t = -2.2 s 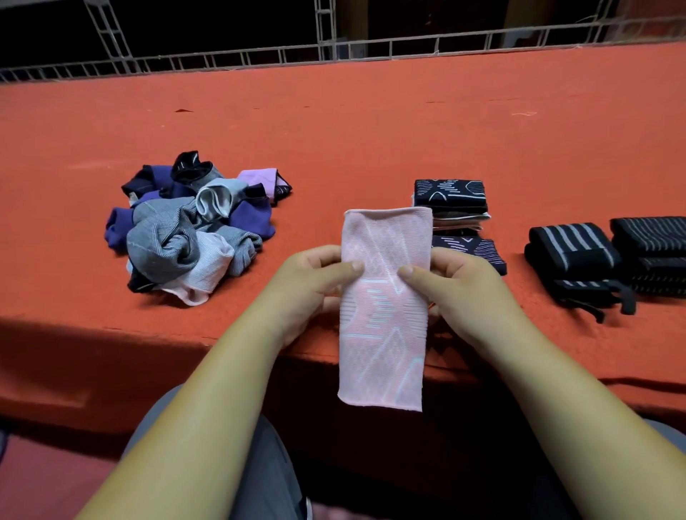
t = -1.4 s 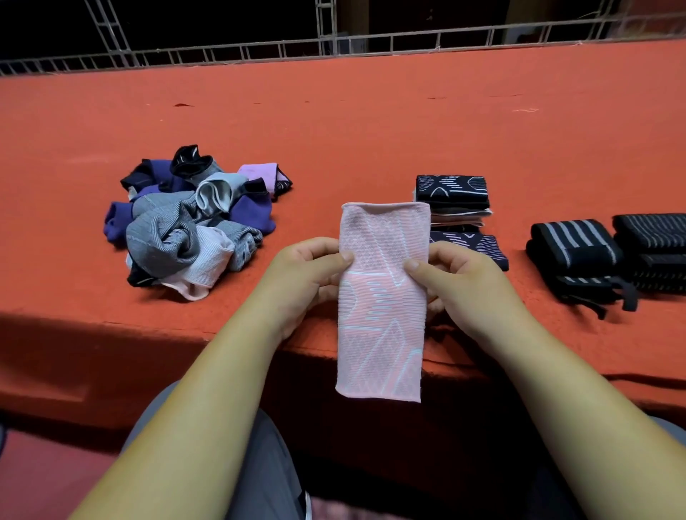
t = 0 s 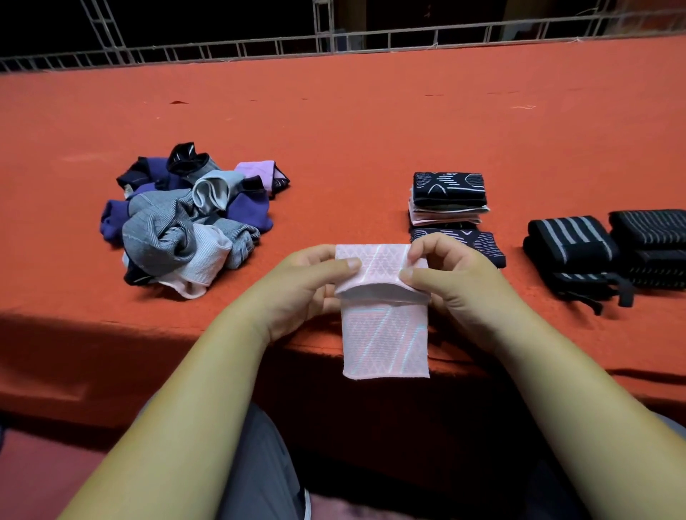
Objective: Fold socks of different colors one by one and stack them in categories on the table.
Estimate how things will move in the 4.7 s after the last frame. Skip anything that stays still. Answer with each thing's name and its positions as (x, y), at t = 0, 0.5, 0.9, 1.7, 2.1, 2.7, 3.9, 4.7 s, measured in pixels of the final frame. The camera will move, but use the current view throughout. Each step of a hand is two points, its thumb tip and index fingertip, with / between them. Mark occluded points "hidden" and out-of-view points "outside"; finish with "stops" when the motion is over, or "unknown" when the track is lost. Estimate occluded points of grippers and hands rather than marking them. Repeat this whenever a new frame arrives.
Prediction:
pink patterned sock: (383, 309) (376, 290) (385, 277) (386, 273) (386, 267) (424, 233) (458, 238) (461, 237)
left hand: (357, 268)/(363, 261) (358, 267)/(366, 253) (358, 269)/(363, 260) (339, 244)/(368, 261) (361, 267)/(364, 258) (388, 237)/(377, 228) (403, 237)/(416, 227) (216, 258)/(213, 236)
right hand: (401, 278)/(410, 262) (394, 261)/(392, 275) (404, 262)/(394, 254) (439, 243)/(402, 246) (414, 272)/(412, 213) (457, 239)/(471, 235) (487, 237)/(485, 220) (370, 292)/(362, 290)

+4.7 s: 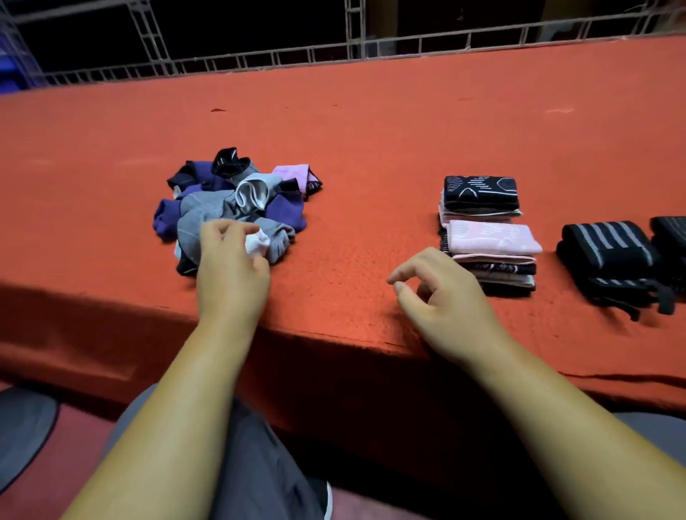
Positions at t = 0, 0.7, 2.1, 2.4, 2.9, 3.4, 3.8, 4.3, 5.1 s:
black sock with white pattern and gray lining: (193, 238) (228, 220) (400, 285) (393, 277) (398, 233) (361, 308) (379, 303) (387, 316) (391, 316)
left hand: (257, 253)/(255, 232) (226, 232)/(225, 222) (382, 271)/(380, 269) (342, 252)/(343, 263) (295, 226)/(297, 228) (331, 232)/(337, 227) (321, 245)/(338, 221) (369, 253)/(371, 252) (360, 249)/(361, 245)
right hand: (400, 289)/(393, 286) (391, 298)/(382, 295) (401, 272)/(427, 255) (423, 253)/(431, 253) (478, 220)/(483, 218) (385, 287)/(393, 293) (383, 281)/(402, 299) (389, 291)/(384, 280) (404, 266)/(397, 271)

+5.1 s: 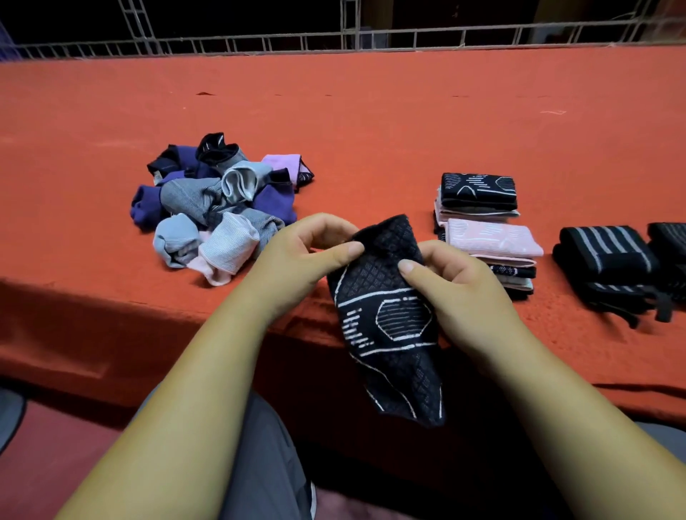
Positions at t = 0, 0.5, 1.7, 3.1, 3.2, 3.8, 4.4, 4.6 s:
black sock with white pattern and gray lining: (388, 319) (381, 326) (385, 322) (383, 336) (381, 334) (388, 315) (379, 296) (376, 291)
left hand: (357, 247)/(358, 242) (343, 229)/(358, 224) (350, 253)/(358, 249) (323, 254)/(325, 260) (326, 249)/(324, 255) (364, 270)/(363, 264) (347, 271)/(355, 256) (338, 267)/(350, 246)
right hand: (403, 267)/(396, 272) (402, 273)/(397, 275) (412, 270)/(400, 262) (419, 263)/(400, 259) (416, 263)/(399, 262) (424, 246)/(410, 254) (410, 281)/(404, 270) (418, 278)/(404, 263)

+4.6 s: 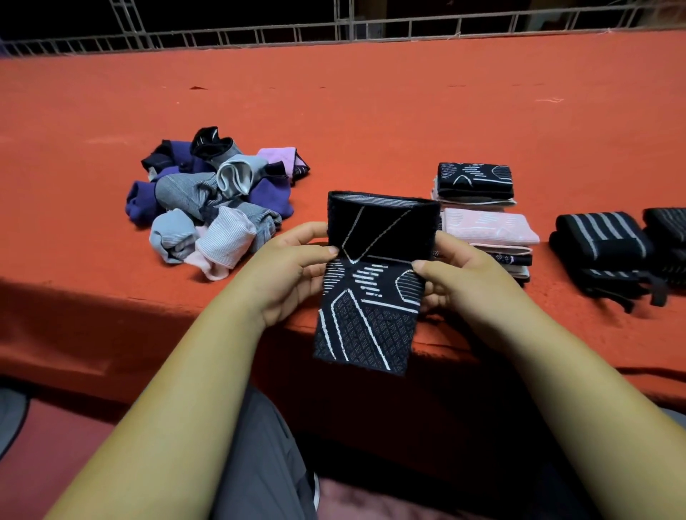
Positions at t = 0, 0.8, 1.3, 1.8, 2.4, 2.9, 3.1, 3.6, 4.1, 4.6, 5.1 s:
black sock with white pattern and gray lining: (374, 282) (371, 289) (374, 283) (377, 280) (371, 258) (380, 260) (375, 271) (378, 255) (365, 244) (367, 195) (374, 199)
left hand: (335, 259)/(348, 238) (349, 266)/(360, 253) (352, 257)/(356, 252) (353, 275)/(355, 257) (337, 257)/(346, 233) (330, 227)/(358, 255) (348, 267)/(361, 267) (347, 245)/(332, 245) (333, 253)/(312, 234) (341, 213)/(346, 196) (346, 217)/(358, 222)
right hand: (416, 268)/(401, 253) (395, 270)/(404, 225) (404, 272)/(395, 267) (400, 269)/(394, 266) (401, 265)/(392, 241) (421, 268)/(395, 246) (430, 267)/(392, 243) (404, 264)/(423, 247) (394, 268)/(385, 250) (379, 217)/(384, 204) (380, 223)/(392, 208)

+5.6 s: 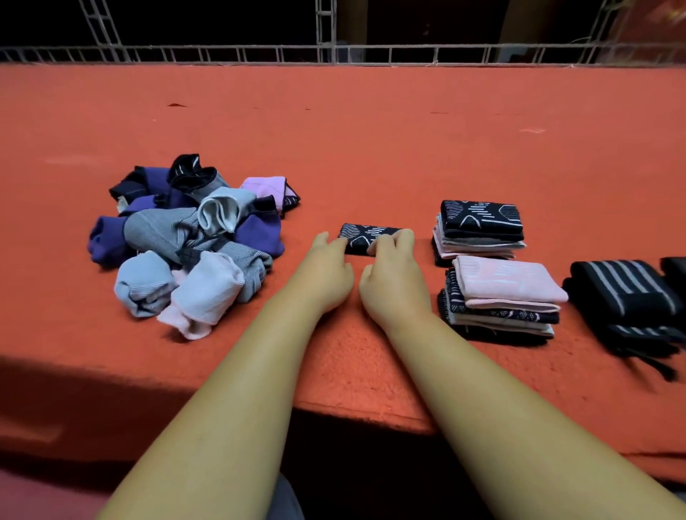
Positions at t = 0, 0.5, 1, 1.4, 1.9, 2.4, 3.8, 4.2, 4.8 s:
black sock with white pattern and gray lining: (370, 238) (395, 266) stops
pink patterned sock: (204, 294) (204, 294) (206, 282) (243, 293) (401, 332) (387, 331) (361, 415) (377, 460) (406, 407)
left hand: (342, 267)/(344, 241) (230, 306)/(250, 266) (227, 333)/(229, 292) (259, 298)/(226, 265) (386, 310)/(377, 316) (322, 281)/(330, 290) (310, 307)/(315, 305) (371, 333)/(370, 300) (381, 315)/(373, 306)
right hand: (375, 269)/(375, 255) (381, 339)/(367, 340) (396, 378)/(383, 382) (394, 369)/(383, 371) (403, 335)/(414, 348) (427, 341)/(425, 349) (396, 381)/(393, 355) (404, 355)/(381, 344) (424, 346)/(417, 340)

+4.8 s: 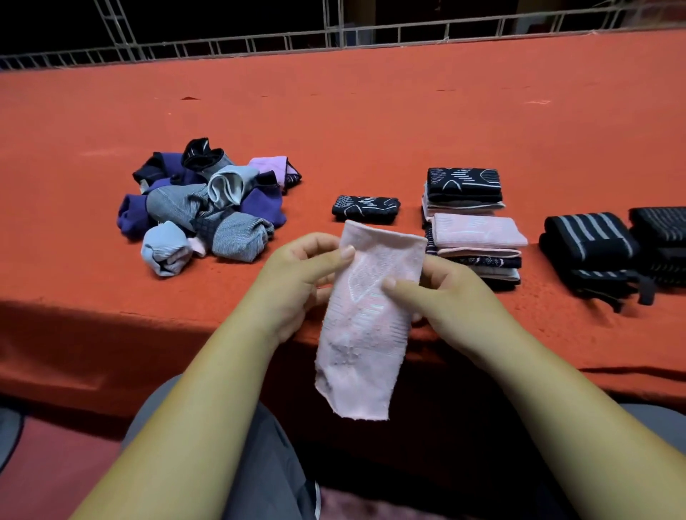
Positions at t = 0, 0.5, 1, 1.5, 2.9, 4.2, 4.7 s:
pink patterned sock: (368, 318) (379, 302) (380, 295) (379, 320) (377, 280) (351, 201) (368, 192)
left hand: (356, 257)/(351, 251) (359, 269)/(362, 272) (354, 260)/(363, 242) (339, 263)/(355, 261) (345, 268)/(362, 261) (324, 217)/(324, 210) (341, 215)/(351, 195)
right hand: (394, 283)/(388, 278) (405, 273)/(401, 274) (412, 269)/(399, 259) (423, 267)/(400, 266) (418, 284)/(389, 264) (370, 218)/(372, 211) (382, 219)/(384, 207)

